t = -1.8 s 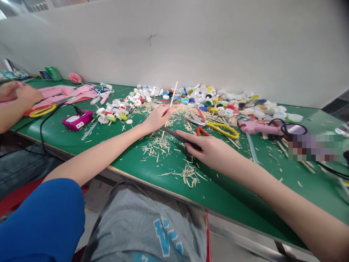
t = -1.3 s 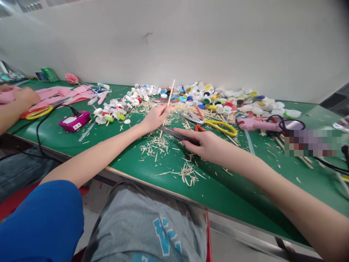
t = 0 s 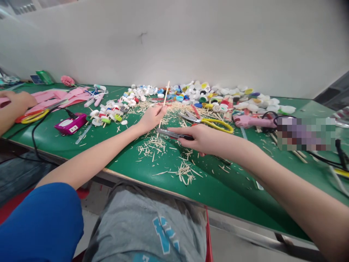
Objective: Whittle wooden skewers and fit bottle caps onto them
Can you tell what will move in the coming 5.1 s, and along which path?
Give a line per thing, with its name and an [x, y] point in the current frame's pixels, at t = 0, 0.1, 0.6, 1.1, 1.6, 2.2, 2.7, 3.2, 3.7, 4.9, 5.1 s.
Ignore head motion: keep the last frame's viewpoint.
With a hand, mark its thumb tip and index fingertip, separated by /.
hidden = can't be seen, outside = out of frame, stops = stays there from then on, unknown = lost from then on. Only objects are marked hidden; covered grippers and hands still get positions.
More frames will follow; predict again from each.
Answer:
dark utility knife: [176, 135] [172, 139] [175, 135] [174, 139] [176, 137] [175, 142] [176, 141] [178, 137] [179, 137] [179, 141] [182, 139]
right hand: [179, 143]/[168, 133] [178, 145]/[167, 136] [181, 141]/[171, 129] [180, 146]/[172, 133] [182, 144]/[172, 132] [181, 147]/[170, 137] [181, 146]/[170, 135] [183, 143]/[172, 131] [183, 144]/[174, 132] [183, 146]/[174, 137] [185, 143]/[176, 132]

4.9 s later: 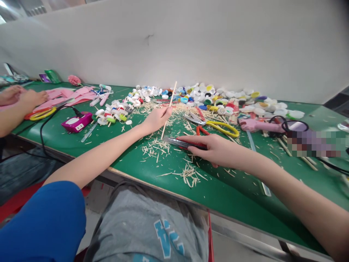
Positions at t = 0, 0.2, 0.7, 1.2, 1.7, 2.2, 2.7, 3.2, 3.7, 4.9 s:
dark utility knife: [184, 143] [187, 141] [182, 140] [180, 141] [182, 138] [179, 138] [177, 138] [181, 141] [183, 146] [182, 141]
right hand: [189, 149]/[179, 139] [191, 146]/[181, 134] [187, 147]/[178, 136] [186, 146]/[174, 134] [187, 144]/[177, 132] [185, 144]/[175, 132] [182, 144]/[172, 132] [186, 147]/[174, 136] [186, 153]/[177, 141] [187, 149]/[178, 136]

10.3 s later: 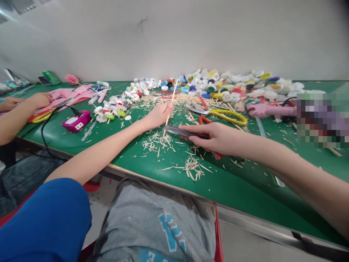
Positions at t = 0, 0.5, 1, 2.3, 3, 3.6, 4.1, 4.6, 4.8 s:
wooden skewer: [171, 106] [155, 87] [164, 92] [166, 87] [168, 92] stops
left hand: [174, 100]/[167, 117] [157, 84]/[159, 101] [167, 89]/[165, 106] [170, 90]/[172, 104] [172, 94]/[167, 108] stops
right hand: [189, 141]/[181, 128] [187, 145]/[179, 133] [193, 138]/[184, 125] [193, 135]/[184, 122] [196, 136]/[186, 125] [192, 136]/[178, 125] [189, 137]/[175, 125] [191, 138]/[177, 128] [192, 139]/[178, 129]

